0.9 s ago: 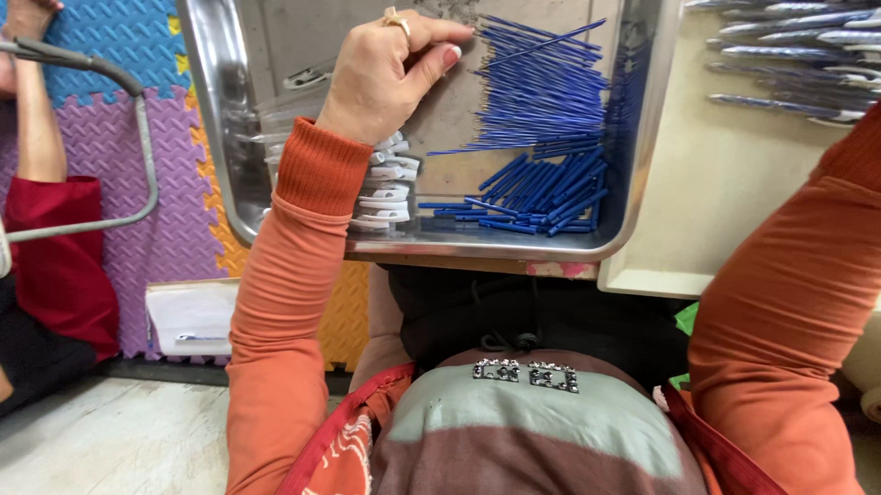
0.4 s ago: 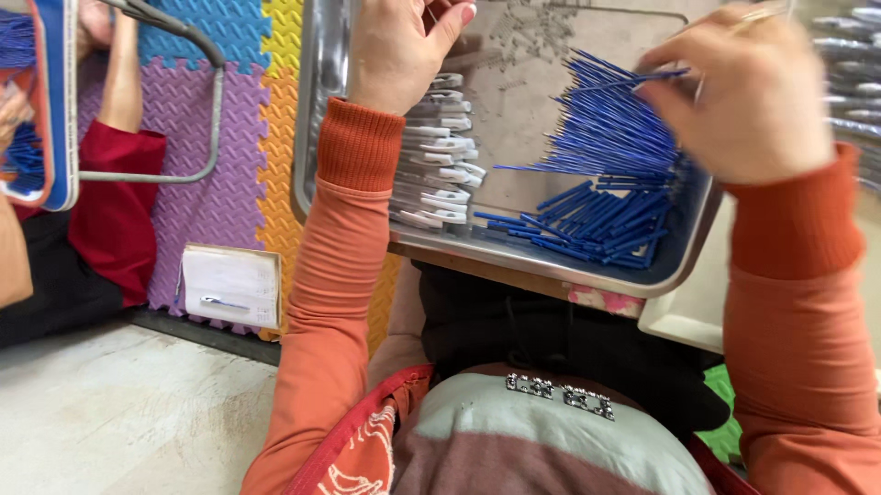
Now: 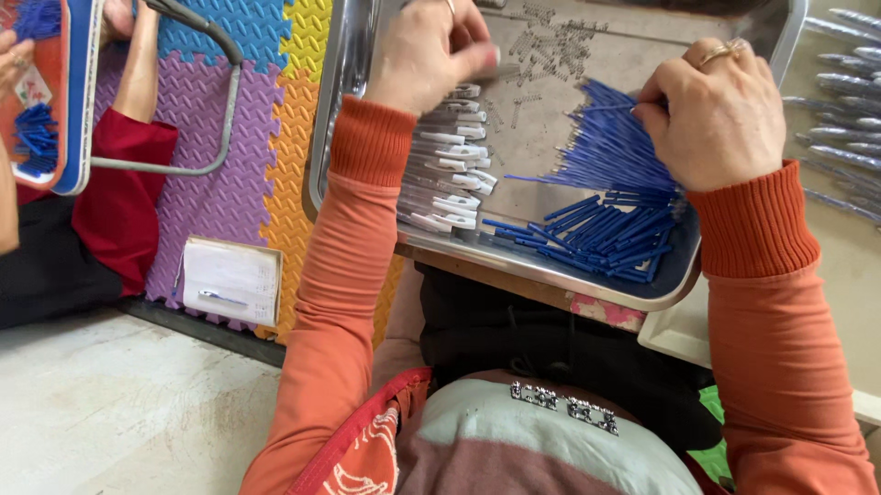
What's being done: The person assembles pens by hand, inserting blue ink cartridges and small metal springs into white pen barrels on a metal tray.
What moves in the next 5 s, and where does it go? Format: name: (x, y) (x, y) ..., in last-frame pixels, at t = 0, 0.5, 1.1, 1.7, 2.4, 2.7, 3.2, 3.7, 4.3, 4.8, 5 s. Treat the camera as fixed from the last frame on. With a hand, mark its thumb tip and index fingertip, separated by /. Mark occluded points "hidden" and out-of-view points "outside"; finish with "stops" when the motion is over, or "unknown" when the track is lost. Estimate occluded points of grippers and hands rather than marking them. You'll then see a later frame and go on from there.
clear pen barrel with white clip: hidden (499, 78) (466, 59) (517, 48) (556, 45) (574, 63) (540, 23) (557, 45) (576, 70) (576, 92) (565, 98)
thin blue ink cartridge: hidden hidden hidden hidden hidden hidden hidden (650, 55) (633, 64) (568, 93) (559, 98)
small metal spring: hidden hidden hidden (554, 105) (589, 85) hidden hidden hidden hidden hidden hidden
left hand: (493, 59)/(480, 54) (501, 82)/(488, 72) outside/(450, 24) outside/(496, 11) (539, 37)/(526, 24) (557, 60)/(558, 41) (533, 42)/(527, 27) (539, 64)/(539, 38) (545, 94)/(553, 71) (549, 106)/(561, 93) (548, 109)/(558, 96)
right hand: (638, 110)/(650, 102) (646, 109)/(657, 116) (527, 115)/(537, 116) (562, 112)/(566, 107) (591, 69)/(585, 66) (634, 67)/(641, 67) (648, 99)/(662, 114) (688, 85)/(666, 69) (685, 66)/(670, 64) (645, 53)/(613, 52) (629, 109)/(580, 61)

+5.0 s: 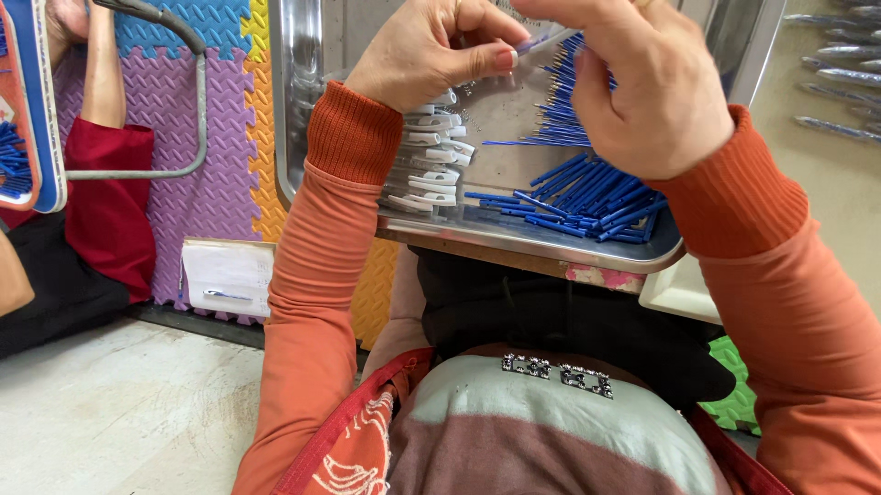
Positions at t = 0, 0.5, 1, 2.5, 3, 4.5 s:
clear pen barrel with white clip: (534, 44) (510, 14) (541, 1) (565, 54) (608, 26) (612, 29)
thin blue ink cartridge: (527, 45) (508, 16) (528, 14) (551, 59) (587, 35) (587, 39)
short blue plastic plunger: hidden (558, 170) hidden (636, 27) outside outside
left hand: (516, 60)/(526, 43) (505, 21)/(521, 12) (510, 32)/(526, 16) (536, 65)/(557, 62) (531, 56)/(557, 47) (538, 57)/(557, 64)
right hand: (605, 49)/outside (561, 176)/(557, 161) (606, 84)/(593, 83) (636, 16)/(650, 29) outside outside

